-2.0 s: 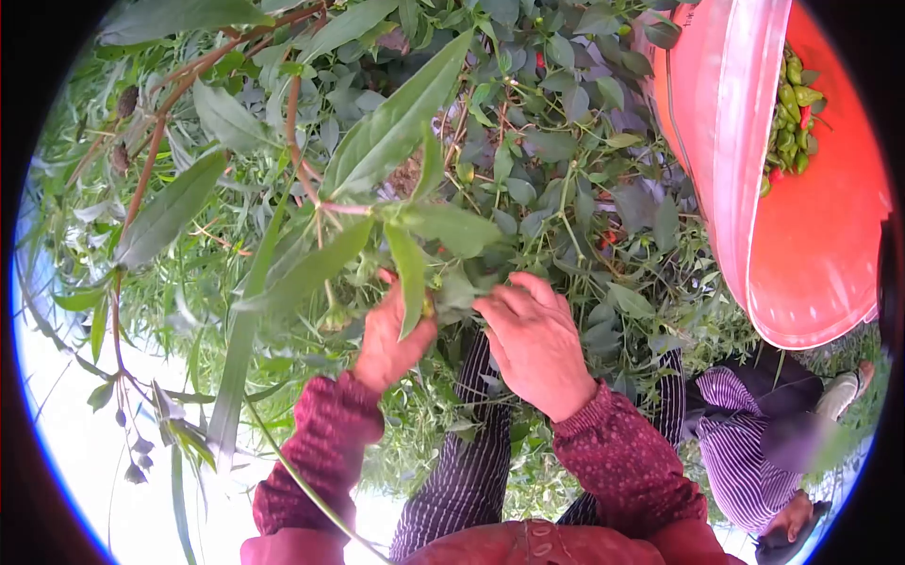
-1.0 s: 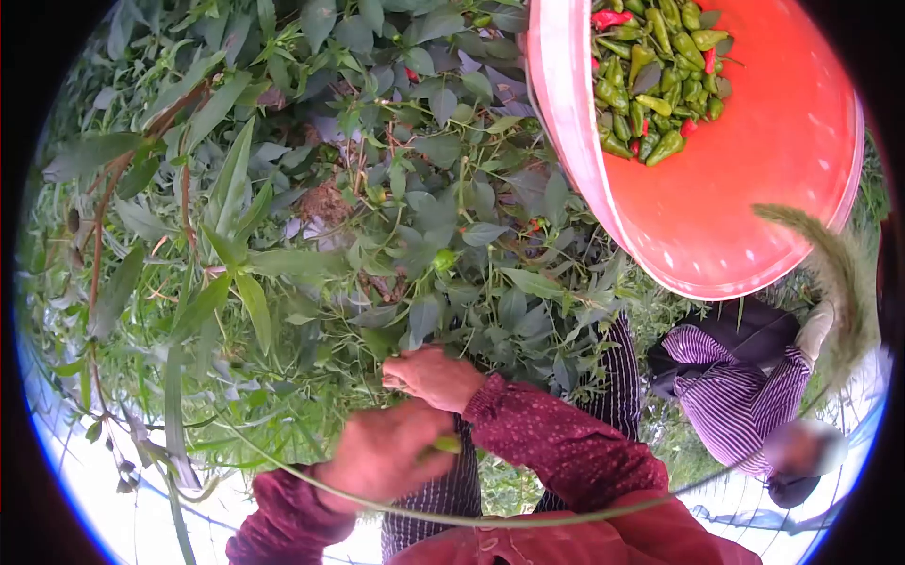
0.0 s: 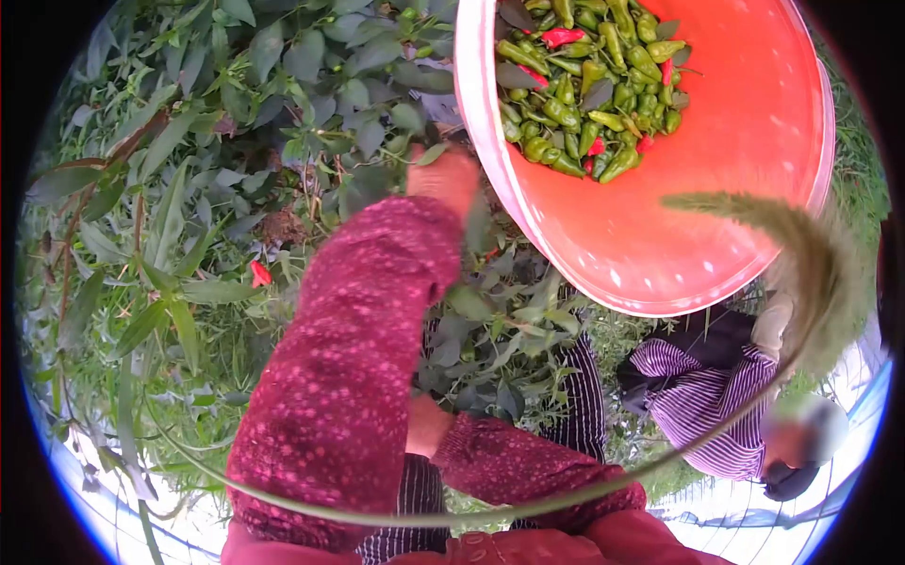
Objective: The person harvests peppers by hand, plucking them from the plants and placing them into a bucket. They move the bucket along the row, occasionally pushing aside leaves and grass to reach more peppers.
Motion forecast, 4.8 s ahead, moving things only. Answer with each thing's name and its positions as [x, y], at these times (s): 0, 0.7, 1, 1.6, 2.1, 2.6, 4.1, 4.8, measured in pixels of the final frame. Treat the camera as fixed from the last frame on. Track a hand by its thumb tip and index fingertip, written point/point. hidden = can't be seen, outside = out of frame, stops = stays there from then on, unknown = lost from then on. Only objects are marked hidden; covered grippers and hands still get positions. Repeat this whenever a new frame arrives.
leafy pepper plant: [474, 297] [431, 269] [418, 264] [453, 293] [451, 289] [399, 268] [367, 285] [410, 320]
left hand: [459, 178]/[460, 173] [381, 226]/[388, 213] [391, 248]/[399, 234] [432, 283]/[446, 253] [449, 294]/[445, 288] [342, 189]/[376, 133] [253, 236]/[287, 204] [429, 277]/[434, 262]
right hand: [362, 422]/[358, 395] [446, 186]/[451, 162] [433, 171]/[429, 143] [453, 311]/[446, 292] [463, 302]/[465, 282] [461, 261]/[452, 215] [423, 292]/[416, 268] [411, 303]/[403, 286]

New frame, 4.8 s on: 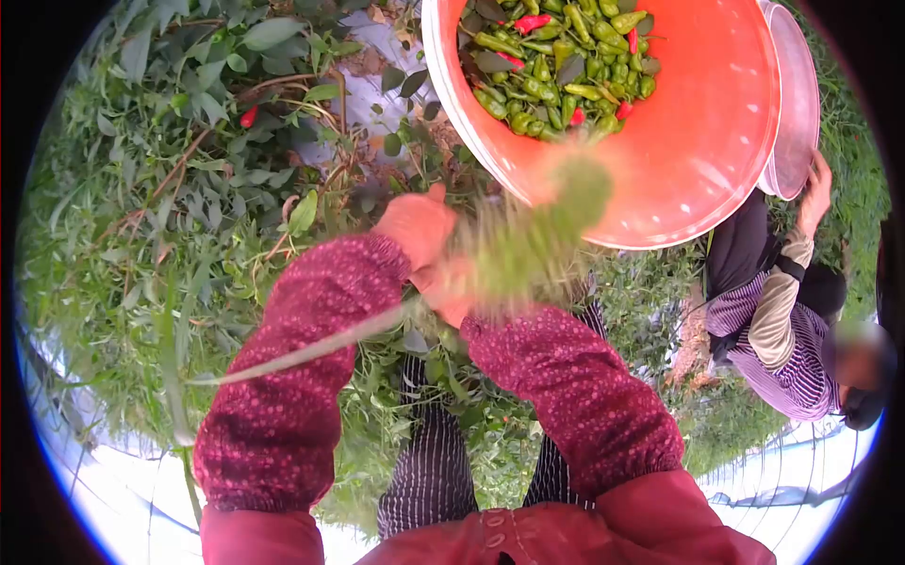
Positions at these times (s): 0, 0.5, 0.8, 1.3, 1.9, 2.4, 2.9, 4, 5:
handful of green peppers: hidden hidden hidden [426, 270] [429, 255] [481, 356] hidden hidden hidden
leafy pepper plant: [417, 290] [407, 313] [411, 290] [416, 272] [418, 255] [406, 253] [409, 253] [418, 242] [376, 239]
left hand: [433, 246]/[438, 235] [417, 277]/[423, 258] [385, 298]/[395, 287] [396, 302]/[401, 289] [435, 271]/[439, 265] [506, 359]/[477, 338] [361, 271]/[362, 240] [401, 226]/[395, 220] [408, 269]/[397, 255]
right hand: [418, 273]/[411, 259] [429, 279]/[422, 269] [442, 266]/[422, 255] [454, 243]/[436, 221] [478, 242]/[454, 229] [467, 244]/[452, 230] [497, 235]/[461, 226] [499, 207]/[494, 196] [394, 231]/[363, 206]

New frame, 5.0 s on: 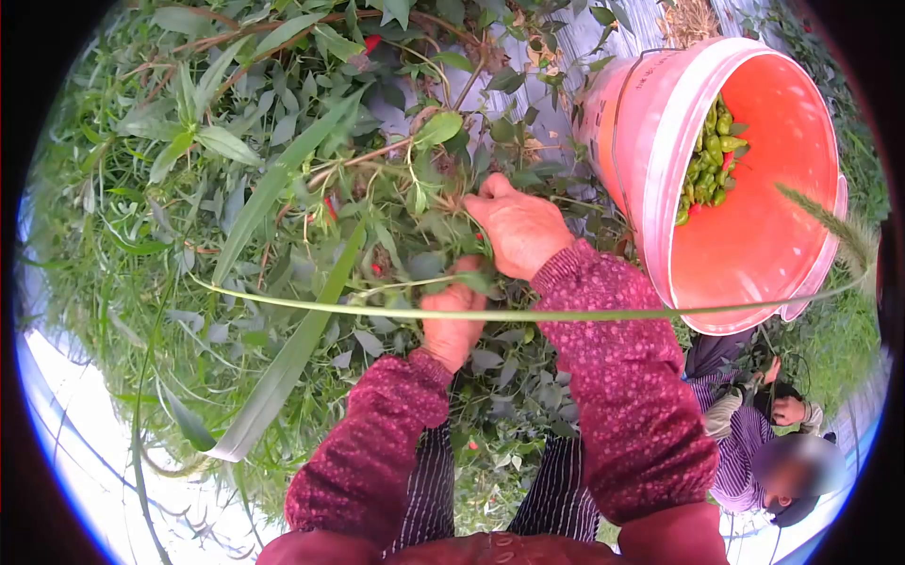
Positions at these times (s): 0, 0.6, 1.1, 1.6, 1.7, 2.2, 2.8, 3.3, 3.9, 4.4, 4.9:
leafy pepper plant: [474, 240] [470, 264] [467, 260] [475, 274] [485, 272] [503, 285] [512, 280] [491, 282] [468, 278] [483, 283] [485, 297]
left hand: [482, 280]/[478, 263] [459, 356]/[470, 335] [419, 233]/[415, 219] [434, 267]/[433, 267] [439, 284]/[438, 264] [496, 316]/[494, 297] [487, 301]/[486, 292] [458, 303]/[450, 290] [478, 246]/[461, 227] [451, 225]/[454, 227] [479, 180]/[475, 182]
right hand: [496, 241]/[473, 202] [494, 307]/[499, 301] [500, 312]/[485, 300] [505, 327]/[499, 320] [522, 327]/[516, 320] [556, 323]/[543, 313] [558, 319]/[540, 309] [528, 328]/[518, 319] [500, 333]/[492, 319] [522, 342]/[513, 332] [513, 347]/[505, 336]

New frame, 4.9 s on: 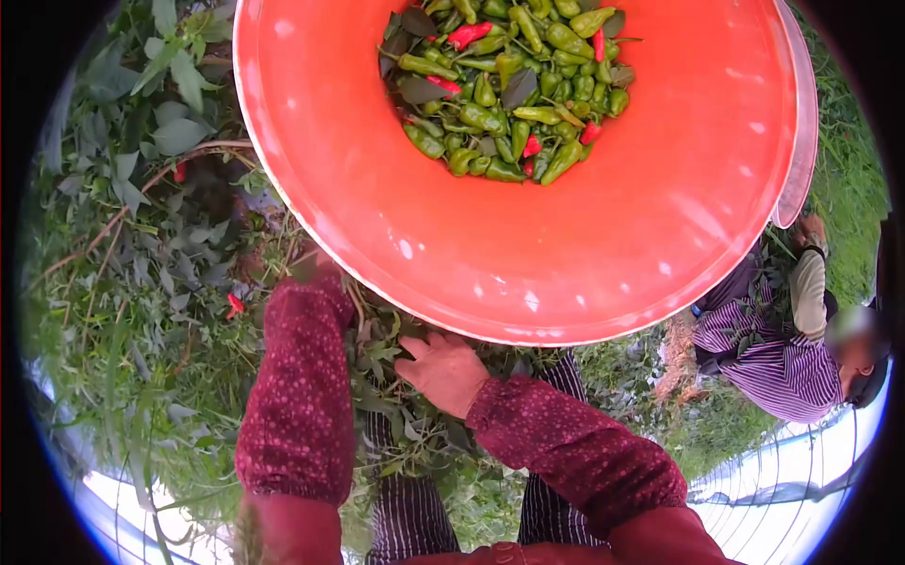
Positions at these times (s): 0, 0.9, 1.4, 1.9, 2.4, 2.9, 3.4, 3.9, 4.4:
green pepper: hidden hidden hidden hidden [368, 188] [483, 258] [470, 389] [437, 402] [426, 412]
leafy pepper plant: [379, 339] [371, 318] [336, 307] [336, 307] [336, 307] [336, 307] [336, 307] [375, 296] [373, 295]
left hand: [352, 213]/[355, 214] [327, 238]/[343, 236] [327, 272]/[318, 262] [312, 278]/[334, 276] [342, 311]/[364, 294] [382, 296]/[372, 300] [385, 289]/[394, 286] [398, 270]/[399, 266] [320, 297]/[311, 290]
right hand: [421, 383]/[410, 373] [410, 374]/[400, 365] [406, 373]/[383, 353] [298, 190]/[323, 166] [301, 235]/[299, 219] [402, 290]/[404, 268] [389, 416]/[380, 394] [385, 423]/[374, 400] [384, 430]/[365, 404]

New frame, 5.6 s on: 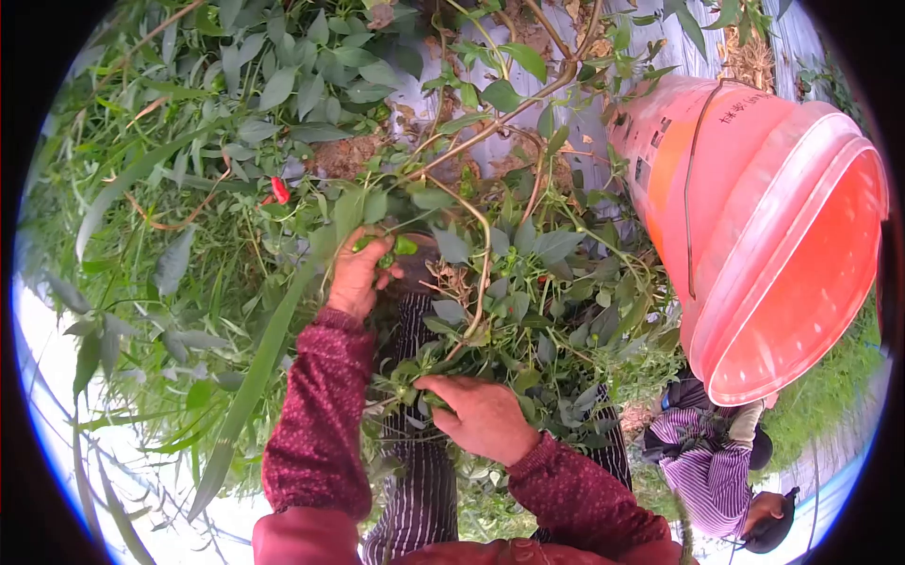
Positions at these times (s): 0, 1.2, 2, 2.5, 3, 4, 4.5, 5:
handful of green peppers: [385, 250] [826, 224] hidden hidden hidden hidden hidden hidden
left hand: [388, 238]/[386, 232] [749, 427]/[795, 379] [445, 207]/[445, 204] [453, 197]/[451, 189] [494, 282]/[474, 262] [420, 269]/[421, 263] [424, 309]/[429, 303] [296, 222]/[301, 194]
right hand: [437, 415]/[425, 382] [448, 408]/[452, 383] [461, 403]/[465, 386] [464, 403]/[467, 384] [469, 415]/[475, 395] [454, 403]/[464, 387] [444, 416]/[449, 390] [439, 412]/[445, 378]

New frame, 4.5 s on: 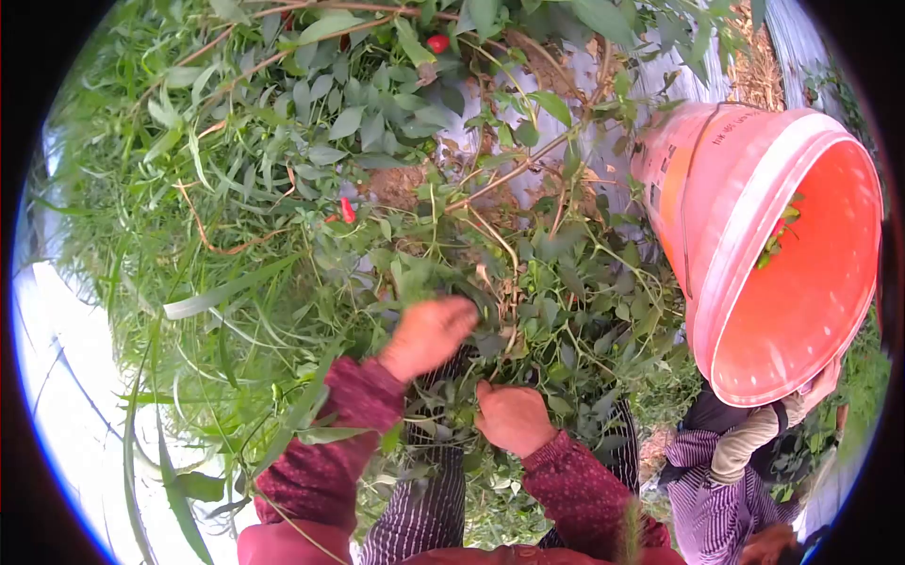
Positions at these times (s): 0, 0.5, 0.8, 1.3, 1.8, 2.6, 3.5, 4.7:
leafy pepper plant: [523, 282] [522, 284] [519, 288] [544, 308] [581, 342] stops
left hand: [468, 318]/[472, 313] [351, 240]/[356, 216] [326, 275]/[323, 251] [462, 238]/[468, 204] [550, 397]/[555, 359] [435, 341]/[467, 333] [591, 419]/[615, 393] [446, 440]/[458, 393]
right hand: [480, 416]/[486, 392] [476, 412]/[483, 382] [472, 410]/[480, 381] [480, 404]/[487, 352] [746, 479]/[760, 426] [761, 413]/[742, 392] [766, 380]/[773, 347] unknown

